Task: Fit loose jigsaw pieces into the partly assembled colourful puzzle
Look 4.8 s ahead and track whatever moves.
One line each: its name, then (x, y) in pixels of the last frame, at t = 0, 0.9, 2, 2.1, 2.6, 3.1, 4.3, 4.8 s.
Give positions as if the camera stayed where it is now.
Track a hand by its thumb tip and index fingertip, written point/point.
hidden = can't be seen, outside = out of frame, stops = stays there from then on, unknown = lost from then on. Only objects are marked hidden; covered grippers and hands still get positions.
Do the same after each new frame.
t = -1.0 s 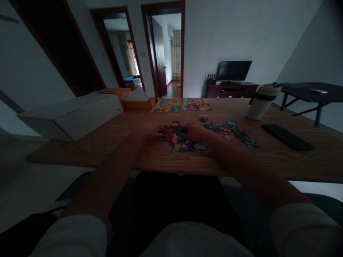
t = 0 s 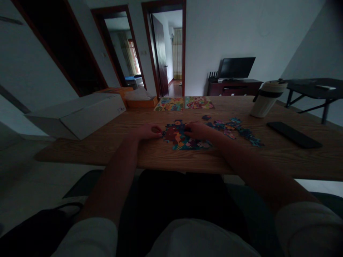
dark navy jigsaw piece: hidden hidden hidden hidden hidden hidden (208, 113) (175, 112)
left hand: (162, 136)/(161, 132) (164, 138)/(161, 133) (163, 136)/(162, 130) (163, 137)/(163, 131) (165, 135)/(167, 132) (163, 131)/(167, 130) (158, 122)/(159, 120) (174, 116)/(174, 115)
right hand: (184, 133)/(184, 132) (185, 133)/(184, 132) (175, 143)/(167, 139) (174, 146)/(166, 141) (174, 146)/(167, 140) (181, 127)/(177, 124) (208, 118)/(204, 112) (177, 116)/(179, 117)

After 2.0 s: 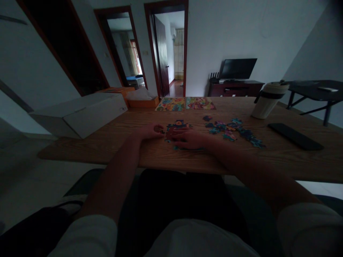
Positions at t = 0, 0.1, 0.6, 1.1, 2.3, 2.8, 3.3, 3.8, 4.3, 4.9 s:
dark navy jigsaw piece: hidden hidden hidden hidden (209, 114) (177, 112) (164, 124) (163, 127) (164, 127) hidden
left hand: (164, 136)/(163, 130) (164, 136)/(164, 131) (166, 135)/(168, 132) (164, 131)/(168, 130) (159, 121)/(160, 120) (176, 116)/(175, 115) (163, 127)/(163, 124) (164, 124)/(165, 125) (166, 127)/(167, 125) (178, 129)/(177, 121)
right hand: (176, 143)/(168, 138) (175, 146)/(167, 141) (175, 146)/(168, 140) (182, 127)/(179, 124) (209, 118)/(205, 113) (179, 116)/(181, 117) (180, 129)/(180, 125) (181, 131)/(179, 129) (181, 133)/(179, 130) (206, 100)/(204, 99)

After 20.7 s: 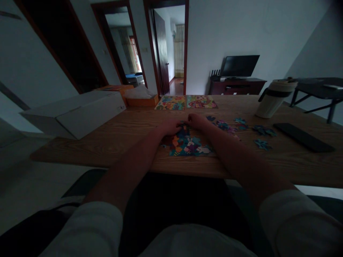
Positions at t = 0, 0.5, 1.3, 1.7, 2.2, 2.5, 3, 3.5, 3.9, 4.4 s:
teal patterned jigsaw piece: (186, 123) (187, 122) (185, 122) (185, 123) (184, 123) (185, 118) (243, 113) (245, 128) hidden hidden
left hand: (181, 128)/(184, 125) (183, 128)/(184, 124) (179, 126)/(178, 121) (180, 129)/(181, 123) (180, 130)/(181, 125) (180, 129)/(180, 119) (179, 129)/(179, 123) stops
right hand: (184, 122)/(189, 121) (185, 121)/(189, 121) (184, 124)/(186, 123) (184, 124)/(184, 124) (185, 124)/(186, 123) (186, 119)/(187, 117) (244, 108)/(240, 110) (242, 130)/(241, 130) (231, 141)/(234, 137) (242, 123)/(243, 120)

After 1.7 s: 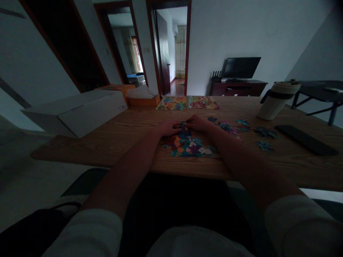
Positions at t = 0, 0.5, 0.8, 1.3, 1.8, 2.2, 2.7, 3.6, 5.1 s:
teal patterned jigsaw piece: (186, 124) (186, 123) (187, 119) (245, 114) (247, 130) hidden hidden hidden hidden
right hand: (186, 125)/(186, 124) (186, 124)/(187, 124) (188, 120)/(188, 118) (246, 110)/(242, 112) (244, 132)/(243, 132) (233, 142)/(236, 139) (244, 125)/(245, 122) (253, 132)/(257, 130) (240, 114)/(237, 118)

